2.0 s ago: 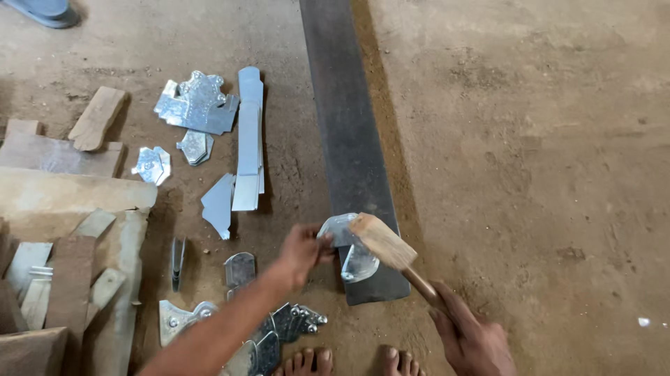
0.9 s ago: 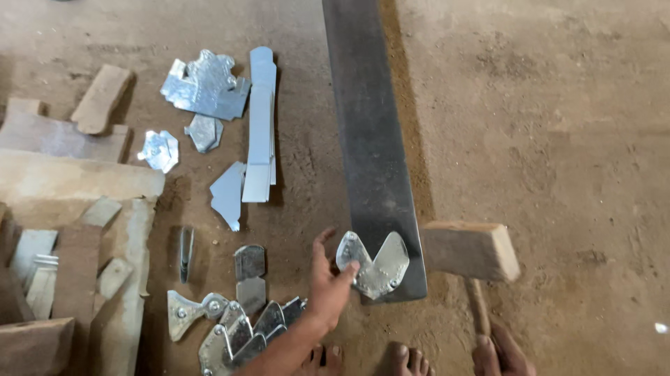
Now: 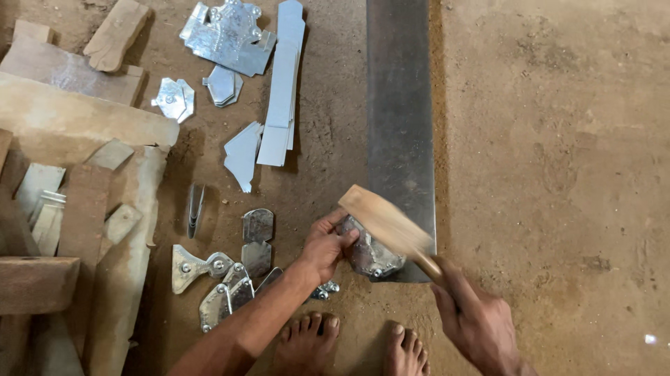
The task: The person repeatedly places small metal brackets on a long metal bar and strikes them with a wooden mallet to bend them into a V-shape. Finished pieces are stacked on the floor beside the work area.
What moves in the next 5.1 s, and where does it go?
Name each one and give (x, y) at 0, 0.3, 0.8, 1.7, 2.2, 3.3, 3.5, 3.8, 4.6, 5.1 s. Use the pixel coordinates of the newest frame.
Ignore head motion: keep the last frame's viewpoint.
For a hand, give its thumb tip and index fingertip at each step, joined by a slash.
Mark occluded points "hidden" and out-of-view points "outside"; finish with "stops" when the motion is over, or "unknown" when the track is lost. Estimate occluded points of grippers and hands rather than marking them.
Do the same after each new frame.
wooden mallet with plain handle: (385, 222) (380, 227) (387, 217) (511, 229) (500, 217) (485, 242) (512, 248) (483, 247) (479, 218) (487, 247)
V-notched shiny metal bracket: (368, 254) (373, 256) (376, 253) (455, 234) (448, 229) (442, 235) (439, 235) (439, 234) (438, 242) (439, 248)
left hand: (356, 232)/(356, 211) (356, 229)/(357, 211) (355, 228)/(356, 204) (435, 265)/(459, 233) (440, 267)/(452, 229) (426, 276)/(444, 214) (420, 274)/(442, 214) (424, 272)/(440, 210) (420, 283)/(437, 223) (414, 278)/(460, 231)
right hand: (445, 290)/(449, 257) (440, 290)/(443, 260) (439, 277)/(444, 244) (518, 322)/(516, 304) (502, 305)/(498, 292) (497, 332)/(489, 320) (506, 332)/(501, 318) (501, 325)/(503, 311) (498, 315)/(495, 295) (489, 330)/(483, 322)

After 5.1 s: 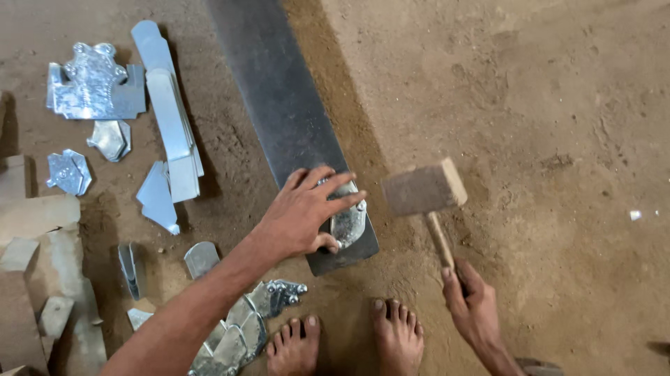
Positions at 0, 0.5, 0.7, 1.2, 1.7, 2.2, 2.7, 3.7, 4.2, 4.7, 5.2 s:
wooden mallet with plain handle: (423, 188) (424, 188) (465, 183) (446, 181) (413, 156) (333, 175) (407, 265) (391, 288) stops
long steel rail: (291, 125) (291, 125) (291, 125) (291, 125) (291, 125) (291, 125) (291, 125) (291, 126) (235, 164) (212, 152) (212, 152)
V-notched shiny metal bracket: (349, 214) (343, 199) (342, 199) (332, 199) (325, 194) (302, 207) (274, 216) (189, 352) (189, 352) (196, 364) (177, 333)
left hand: (334, 255)/(362, 189) (346, 229)/(342, 180) (344, 231)/(343, 183) (341, 212)/(327, 170) (340, 206)/(321, 161) (311, 204)/(310, 202) (268, 214)/(272, 204) (353, 190)/(351, 179) (234, 226)/(242, 207) (197, 356)/(166, 335) (165, 326)/(162, 319)
right hand: (447, 271)/(444, 264) (447, 275)/(445, 261) (458, 268)/(456, 259) (463, 278)/(458, 269) (449, 254)/(451, 237) (399, 243)/(402, 207) (404, 297)/(408, 279) (354, 242)/(359, 233) (286, 292)/(287, 272) (313, 321)/(309, 309) (285, 337)/(282, 308)

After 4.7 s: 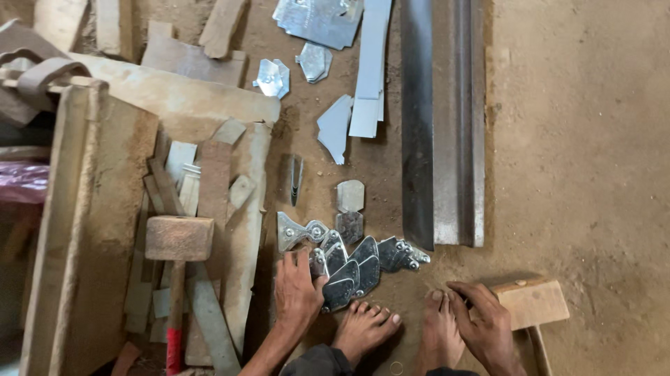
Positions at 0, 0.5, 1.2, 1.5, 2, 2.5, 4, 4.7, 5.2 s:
wooden mallet with plain handle: (530, 303) (530, 303) (530, 303) (536, 308) (520, 204) (527, 213) (471, 206) (536, 182) outside
V-notched shiny metal bracket: (331, 286) (371, 251) (437, 166) (437, 162) (433, 161) (433, 160) (432, 154) (435, 159) (437, 159)
left hand: (324, 280)/(306, 251) (350, 241)/(343, 234) (416, 176)/(412, 160) (415, 167)/(412, 152) (416, 161)/(410, 142) (418, 160)/(410, 141) (416, 161)/(408, 140) (414, 160)/(407, 140) (426, 164)/(414, 148)
right hand: (452, 297)/(452, 284) (437, 298)/(438, 272) (529, 334)/(566, 327) outside (522, 310)/(513, 316) (505, 297)/(501, 308) (428, 295)/(440, 280) (508, 283)/(512, 286) (458, 282)/(466, 286)

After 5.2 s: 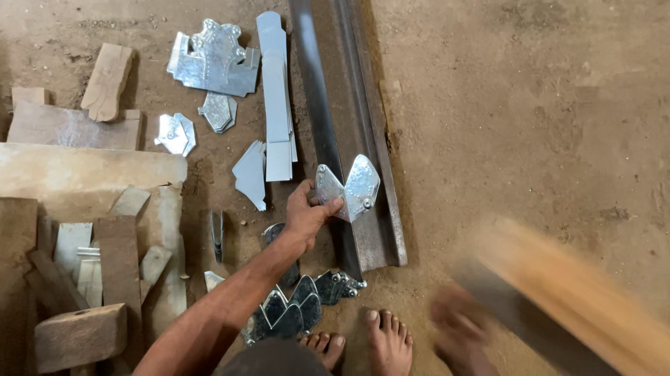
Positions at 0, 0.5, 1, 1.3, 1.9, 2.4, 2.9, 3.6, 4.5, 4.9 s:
wooden mallet with plain handle: (571, 303) (522, 205) (458, 176) (432, 175) (492, 234) (547, 235) (431, 226) (425, 255) stops
V-notched shiny metal bracket: (349, 195) (349, 192) (346, 191) (346, 191) (357, 242) (353, 225) (355, 222) (387, 216) (366, 280) (474, 218)
left hand: (340, 201)/(328, 185) (345, 197)/(334, 180) (343, 194)/(332, 177) (343, 193)/(331, 173) (344, 237)/(377, 230) (351, 206)/(347, 197) (346, 206)/(345, 199) (369, 231)/(339, 193) (377, 299)/(357, 252) (266, 324)/(252, 292)
right hand: (389, 304)/(397, 304) (407, 269)/(403, 283) (429, 268)/(426, 281) (409, 284)/(410, 293) (462, 314)/(449, 329) (370, 311)/(380, 299) (410, 291)/(413, 289) (402, 327)/(408, 284) (359, 297)/(365, 277) (468, 222)/(478, 208)

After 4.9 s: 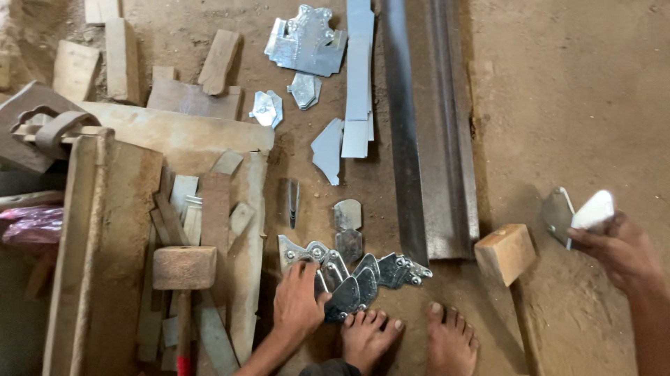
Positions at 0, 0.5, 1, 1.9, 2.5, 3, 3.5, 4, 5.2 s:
wooden mallet with plain handle: (505, 254) (505, 254) (505, 254) (539, 272) outside (575, 268) outside (494, 167) outside
V-notched shiny metal bracket: (333, 300) (340, 292) (435, 247) (416, 181) (421, 179) (421, 180) (421, 179) (418, 176) (423, 174)
left hand: (328, 292)/(318, 260) (322, 272)/(309, 246) (422, 243)/(423, 222) (400, 185)/(400, 169) (406, 180)/(406, 161) (406, 179)/(407, 159) (405, 179)/(404, 160) (412, 170)/(406, 146) (425, 176)/(413, 157)
right hand: (566, 224)/(582, 210) (527, 273)/(537, 270) (465, 265)/(461, 254) (524, 328)/(515, 319) (543, 319)/(531, 323) (503, 282)/(515, 281) (543, 313)/(538, 308) (501, 280)/(512, 286) (533, 268)/(516, 298)

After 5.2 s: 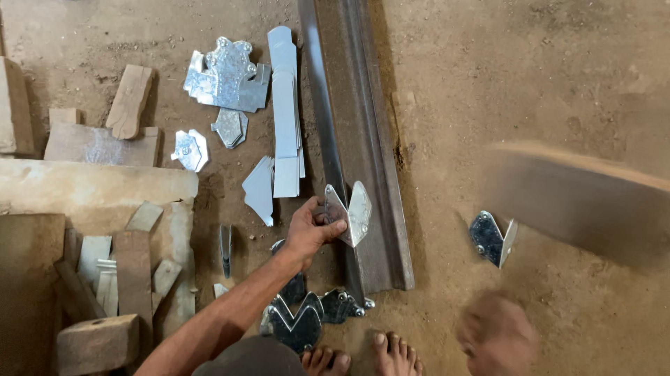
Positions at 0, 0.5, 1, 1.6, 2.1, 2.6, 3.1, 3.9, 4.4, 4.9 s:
wooden mallet with plain handle: (581, 204) (429, 234) (489, 260) (606, 255) (461, 301) (447, 282) stops
V-notched shiny metal bracket: (350, 218) (349, 218) (355, 269) (355, 255) (368, 262) (354, 311) (373, 279) (505, 244) (482, 244) (482, 244)
V-notched shiny metal bracket: (292, 329) (292, 329) (292, 329) (292, 329) hidden hidden hidden hidden (286, 325) (366, 305)
left hand: (352, 221)/(341, 199) (350, 220)/(340, 196) (367, 240)/(386, 202) (351, 234)/(349, 223) (360, 249)/(342, 213) (365, 304)/(364, 263) (368, 283)/(356, 249) (362, 340)/(363, 296) (277, 328)/(263, 294) (346, 301)/(344, 280)
right hand: (460, 294)/(448, 321) (444, 307)/(444, 332) (467, 342)/(452, 358) (407, 336)/(414, 340) (444, 358)/(467, 342) (357, 342)/(369, 294) (374, 299)/(393, 275) (484, 245)/(537, 227) (414, 295)/(424, 284) (383, 314)/(375, 310)

